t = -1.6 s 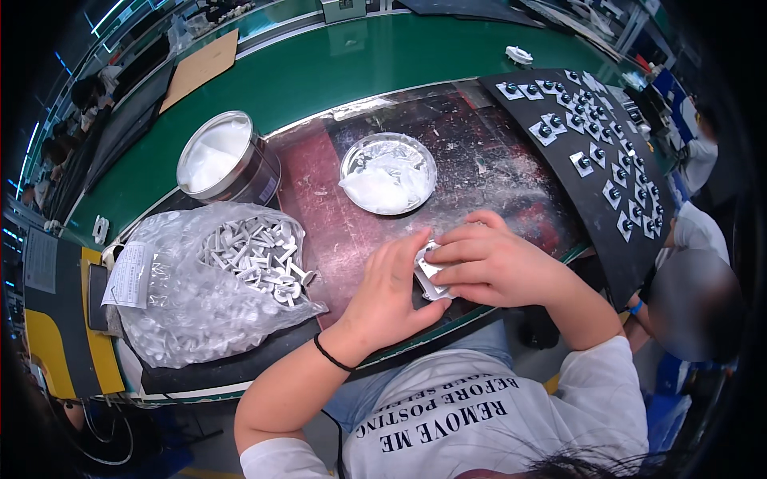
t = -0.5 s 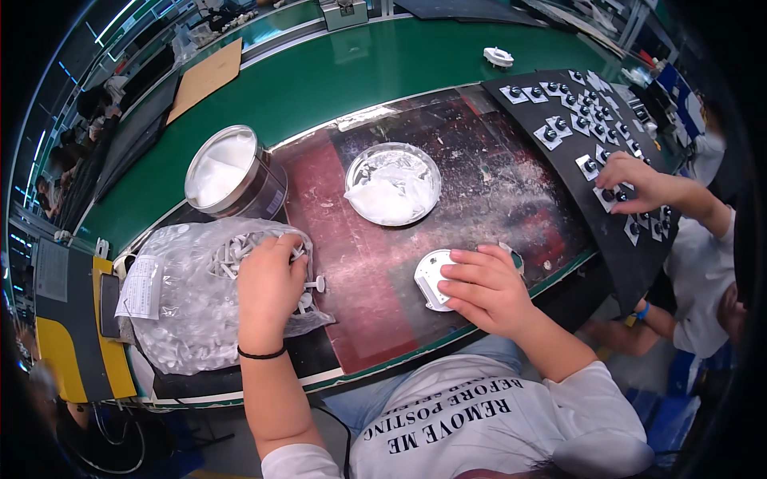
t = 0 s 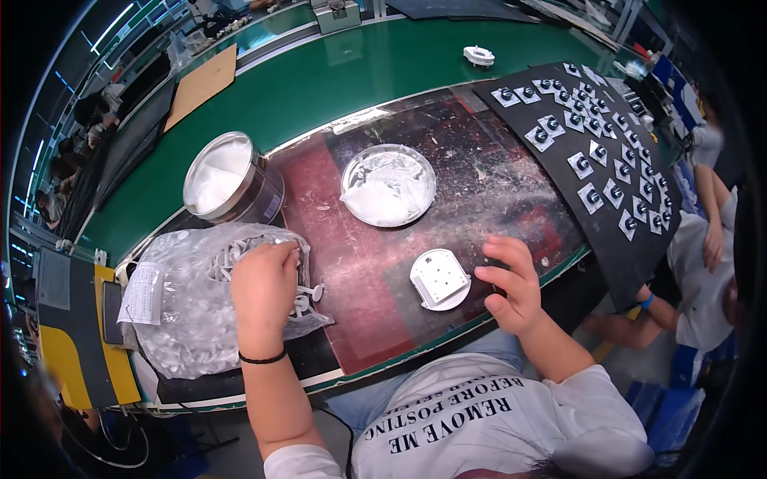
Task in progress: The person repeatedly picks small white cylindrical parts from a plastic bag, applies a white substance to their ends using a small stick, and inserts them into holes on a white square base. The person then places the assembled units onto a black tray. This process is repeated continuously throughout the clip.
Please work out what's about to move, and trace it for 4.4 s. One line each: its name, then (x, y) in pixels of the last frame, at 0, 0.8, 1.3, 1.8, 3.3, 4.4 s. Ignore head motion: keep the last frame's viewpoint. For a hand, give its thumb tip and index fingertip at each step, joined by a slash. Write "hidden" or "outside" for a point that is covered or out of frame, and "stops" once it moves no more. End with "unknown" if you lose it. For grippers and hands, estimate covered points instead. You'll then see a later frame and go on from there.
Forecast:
small white pin with round head: hidden (381, 279) (395, 284) (471, 199) (430, 191) (433, 192)
left hand: (293, 255)/(293, 250) (372, 297)/(371, 287) (385, 304)/(383, 264) (378, 292)/(372, 253) (389, 290)/(389, 258) (390, 290)/(391, 259)
right hand: (482, 303)/(474, 272) (417, 289)/(399, 275) (425, 274)/(418, 263) (481, 211)/(480, 199) (447, 197)/(437, 189) (452, 197)/(441, 189)

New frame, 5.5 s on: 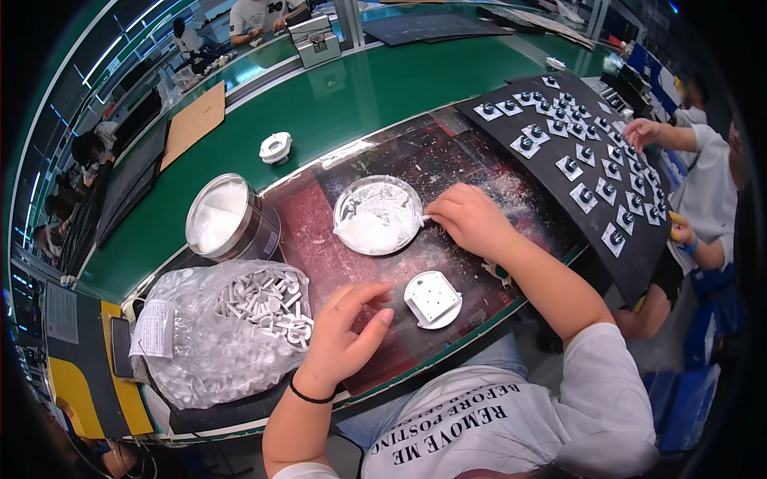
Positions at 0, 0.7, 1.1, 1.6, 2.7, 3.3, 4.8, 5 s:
white round housing with square board fitted: (433, 299) (433, 299) (433, 299) (433, 299) (433, 299) (433, 299) (379, 177) (370, 109)
small white pin with round head: (424, 218) (492, 223) (509, 206) (519, 198) (457, 271) (422, 275) (333, 152) (354, 88)
white round housing with centre hole: (276, 148) (246, 166) (241, 168) (298, 143) (296, 235) (287, 245) (287, 245) (288, 236)
left hand: (387, 314)/(386, 288) (263, 166)/(259, 167) (261, 168)/(259, 167) (291, 150)/(297, 133) (306, 254)/(311, 235) (330, 273)/(329, 249) (391, 294)/(355, 243) (325, 265)/(309, 240)
right hand: (436, 220)/(432, 211) (476, 248)/(469, 237) (484, 235)/(474, 227) (485, 229)/(474, 218) (443, 286)/(437, 273) (429, 282)/(422, 272) (429, 164)/(418, 154) (399, 99)/(397, 99)

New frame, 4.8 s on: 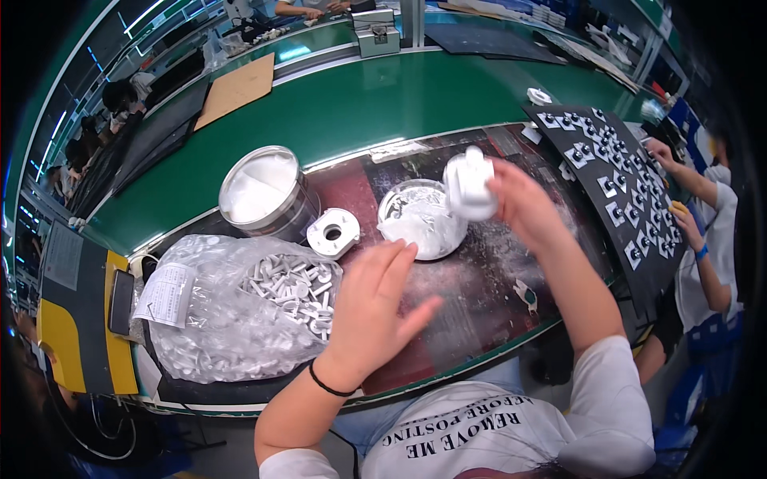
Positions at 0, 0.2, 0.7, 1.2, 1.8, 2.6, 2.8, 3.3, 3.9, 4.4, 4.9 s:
white round housing with square board fitted: (470, 187) (449, 112) (398, 116) stops
small white pin with round head: (473, 157) (449, 89) (400, 99) (400, 99) (400, 99) (400, 99) (400, 99) (400, 99) (400, 99) (400, 99) hidden
white round housing with centre hole: (333, 232) (338, 222) (336, 227) (330, 225) (489, 339) (526, 275) (527, 276) (470, 326) (454, 321) (450, 325) (447, 321)
white round housing with centre hole: (539, 96) (539, 96) (539, 96) (539, 96) (539, 96) (539, 96) (539, 96) (539, 96) (539, 96) (446, 103) (549, 188)
left hand: (430, 301)/(409, 244) (366, 259)/(355, 230) (345, 259)/(338, 235) (329, 250)/(333, 241) (440, 368)/(466, 362) (445, 319)/(447, 277) (453, 333)/(459, 280) (469, 366)/(463, 283) (463, 340)/(454, 283) (457, 359)/(452, 288) (452, 351)/(444, 284)
right hand: (488, 179)/(475, 166) (461, 107)/(457, 106) (426, 104)/(434, 104) (460, 224)/(449, 200) (500, 322)/(476, 285) (532, 280)/(531, 246) (531, 284)/(530, 247) (466, 318)/(434, 300) (475, 151)/(475, 133) (447, 129)/(449, 112) (544, 234)/(550, 200)

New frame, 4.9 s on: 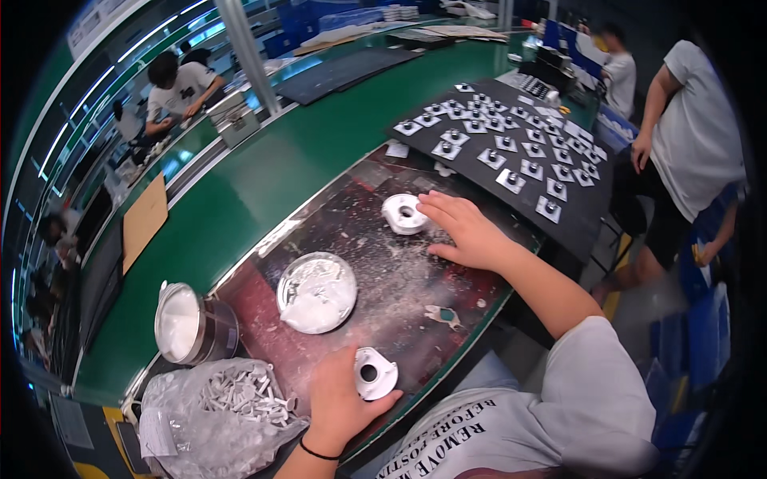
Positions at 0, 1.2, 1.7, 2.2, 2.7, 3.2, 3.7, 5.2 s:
white square board with black lens: (548, 208) (547, 207) (546, 207) (546, 203) (396, 369) (373, 379) (357, 386) (361, 378)
left hand: (397, 392)/(356, 344) (386, 394)/(341, 340) (391, 394)/(343, 340) (388, 395)/(343, 339) (375, 388)/(365, 368) (364, 385)/(363, 371) (349, 388)/(352, 377) (372, 398)/(335, 339)
right hand: (437, 247)/(425, 214) (549, 219)/(557, 204) (545, 222)/(555, 205) (545, 215)/(551, 194) (411, 373)/(391, 342) (393, 382)/(370, 363) (387, 384)/(366, 371) (403, 380)/(379, 355)

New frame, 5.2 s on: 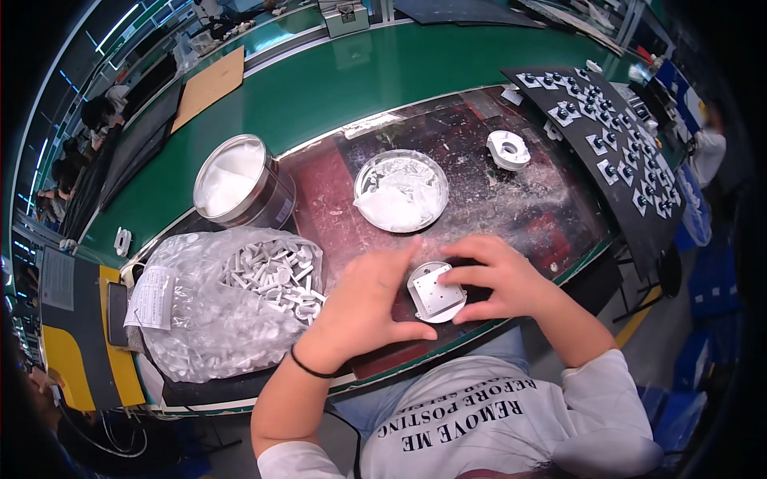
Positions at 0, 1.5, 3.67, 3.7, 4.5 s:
small white pin with round head: hidden (420, 288) (451, 206) (451, 207) (438, 259)
left hand: (423, 321)/(416, 241) (431, 305)/(417, 271) (411, 288)/(403, 236) (412, 290)/(405, 236) (435, 323)/(422, 231)
right hand: (460, 313)/(449, 276) (438, 291)/(435, 277) (467, 216)/(462, 207) (466, 219)/(460, 209) (436, 272)/(432, 263)

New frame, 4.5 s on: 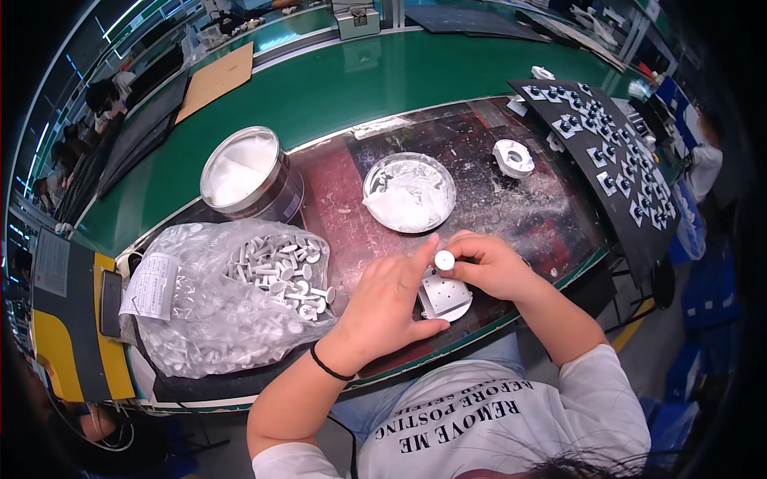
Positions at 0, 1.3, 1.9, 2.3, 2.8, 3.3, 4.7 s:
white round housing with centre hole: (445, 296) (446, 292) (450, 283) (413, 106) (353, 72) (337, 74) (337, 74)
white square board with black lens: (446, 292) (449, 288) (455, 284) (409, 92) (352, 62) (336, 66) (336, 66)
small white pin with round head: (445, 260) (439, 269) (449, 259) (420, 93) (355, 56) (344, 63) (344, 63)
white round housing with centre hole: (542, 73) (542, 73) (542, 73) (542, 73) (542, 73) (460, 61) (471, 307)
left hand: (439, 323)/(432, 231) (437, 323)/(426, 227) (443, 320)/(419, 230) (431, 290)/(391, 211) (440, 307)/(442, 249) (438, 304)/(447, 257) (463, 332)/(451, 263)
right hand: (442, 273)/(437, 264) (478, 263)/(459, 248) (469, 263)/(445, 251) (444, 125)/(431, 125) (379, 89)/(382, 92) (461, 83)/(463, 67) (585, 206)/(594, 197)

